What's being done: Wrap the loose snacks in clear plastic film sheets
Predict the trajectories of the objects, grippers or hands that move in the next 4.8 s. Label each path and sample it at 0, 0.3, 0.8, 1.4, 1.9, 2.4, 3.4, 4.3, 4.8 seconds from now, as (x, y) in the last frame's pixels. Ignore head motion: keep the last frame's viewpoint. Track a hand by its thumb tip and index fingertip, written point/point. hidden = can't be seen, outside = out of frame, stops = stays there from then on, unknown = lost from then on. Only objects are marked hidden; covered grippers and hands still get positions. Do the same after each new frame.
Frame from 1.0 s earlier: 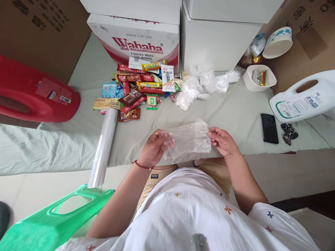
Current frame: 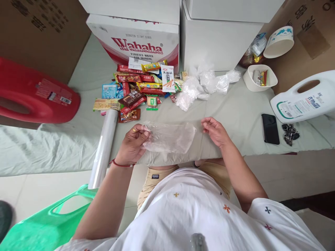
clear plastic film sheet: (170, 139) (164, 142) (167, 142) (178, 136) (183, 138) (184, 129) (191, 126) (178, 139) (170, 135)
left hand: (151, 134)/(146, 131) (149, 131)/(145, 131) (155, 129)/(150, 127) (154, 126)/(148, 126) (161, 129)/(155, 129) (160, 124)/(153, 127) (171, 143)/(175, 139) (155, 130)/(153, 138) (150, 137)/(142, 130)
right hand: (202, 124)/(201, 122) (195, 124)/(177, 118) (188, 148)/(181, 131) (204, 138)/(204, 139) (198, 134)/(195, 124) (208, 128)/(209, 128) (199, 118)/(200, 121) (206, 117)/(209, 117) (188, 137)/(181, 138)

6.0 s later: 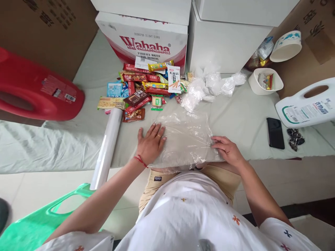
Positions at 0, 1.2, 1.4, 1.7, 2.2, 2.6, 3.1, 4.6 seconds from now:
white snack packet: (174, 79) (180, 127) (176, 141) (176, 135) (176, 135) (176, 135) (176, 135) hidden
white snack packet: (144, 63) (144, 63) (144, 63) (144, 63) (144, 63) (142, 63) (144, 26) (173, 138)
small crumpled plastic film: hidden (182, 108) (182, 108) (189, 115) (202, 71) hidden hidden hidden
right hand: (218, 147)/(211, 148) (183, 124)/(179, 124) (180, 132)/(174, 133) (195, 120)/(189, 113) (200, 68)/(203, 65) (148, 67)/(150, 64) (155, 26)/(154, 31) (181, 142)/(173, 132)

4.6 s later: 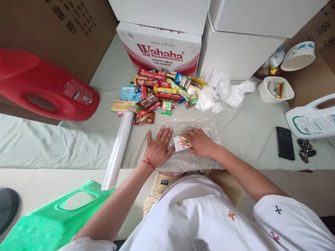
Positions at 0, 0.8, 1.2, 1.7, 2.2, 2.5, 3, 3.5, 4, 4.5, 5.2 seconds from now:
clear plastic film sheet: (193, 145) (193, 145) (188, 141) (186, 137) (190, 133) (190, 134) (185, 137) (192, 140) (194, 140) (201, 140) (201, 140)
white snack packet: (182, 143) (183, 144) (189, 141) (189, 141) (189, 141) (189, 141) (189, 141) (188, 141) (187, 141) (195, 140) hidden
left hand: (173, 145)/(174, 129) (167, 141)/(170, 130) (177, 159)/(171, 138) (168, 139)/(169, 143) (167, 138)/(163, 137) (170, 138)/(175, 132) (166, 138)/(167, 127) (162, 140)/(165, 140) (170, 145)/(166, 142) (184, 138)/(184, 145) (186, 142)/(187, 138)
right hand: (189, 147)/(182, 136) (191, 146)/(185, 146) (185, 133)/(184, 135) (208, 134)/(205, 117) (219, 127)/(218, 126) (189, 121)/(189, 110) (184, 128)/(184, 130) (185, 152)/(184, 152) (185, 152)/(180, 148) (187, 150)/(180, 149) (222, 136)/(221, 138)

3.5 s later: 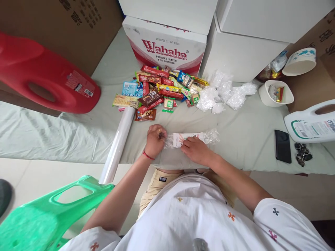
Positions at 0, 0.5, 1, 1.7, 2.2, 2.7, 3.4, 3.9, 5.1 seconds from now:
clear plastic film sheet: (192, 139) (193, 139) (201, 139) (201, 139) (201, 140) (202, 140) (201, 140) (191, 140) (193, 137)
white snack packet: (187, 139) (187, 139) (195, 138) hidden hidden hidden hidden hidden hidden
left hand: (162, 137)/(165, 137) (169, 142)/(166, 140) (184, 136)/(184, 143) (186, 141)/(187, 137) (186, 142)/(187, 136) (186, 141)/(187, 135) (187, 141)/(188, 134) (189, 142)/(188, 135) (188, 148)/(190, 132)
right hand: (184, 150)/(183, 151) (184, 150)/(180, 146) (186, 148)/(179, 147) (221, 136)/(221, 138) (220, 141)/(220, 140) (215, 135)/(214, 132) (215, 134)/(215, 136) (199, 134)/(199, 137) (195, 156)/(188, 149)

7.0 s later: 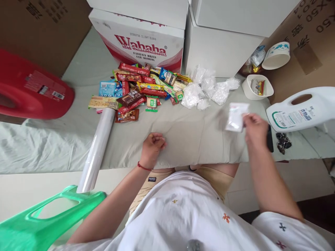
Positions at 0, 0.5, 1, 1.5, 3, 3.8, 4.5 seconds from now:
clear plastic film sheet: (237, 117) (262, 80) (263, 85) stops
white snack packet: (237, 117) (262, 80) (263, 85) stops
clear plastic film sheet: hidden hidden (215, 97) (187, 142) (186, 143) (186, 140) (189, 133)
left hand: (167, 138)/(161, 136) (142, 154)/(143, 152) (144, 156)/(146, 156) (190, 148)/(187, 146) (181, 152)/(178, 151) (179, 152)/(175, 153) (173, 147)/(168, 133)
right hand: (243, 113)/(242, 114) (246, 81)/(245, 84) (216, 89)/(219, 91) (194, 146)/(195, 150) (195, 144)/(194, 143) (198, 139)/(198, 139) (202, 133)/(205, 135)

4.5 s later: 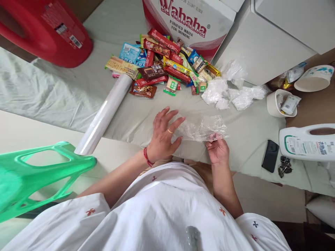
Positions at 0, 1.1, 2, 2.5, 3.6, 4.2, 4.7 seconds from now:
clear plastic film sheet: (202, 129) (183, 132) (189, 127) (190, 127) (185, 131) (191, 127) (197, 134)
left hand: (184, 138)/(184, 122) (160, 123)/(155, 104) (171, 112)/(165, 121) (170, 113)/(164, 122) (165, 111)/(162, 114) (168, 112)/(164, 118) (174, 118)/(177, 120)
right hand: (216, 134)/(216, 136) (210, 133)/(211, 134) (210, 131)/(211, 132) (205, 137)/(215, 117) (188, 162)/(185, 161) (207, 132)/(207, 130) (189, 145)/(184, 141)

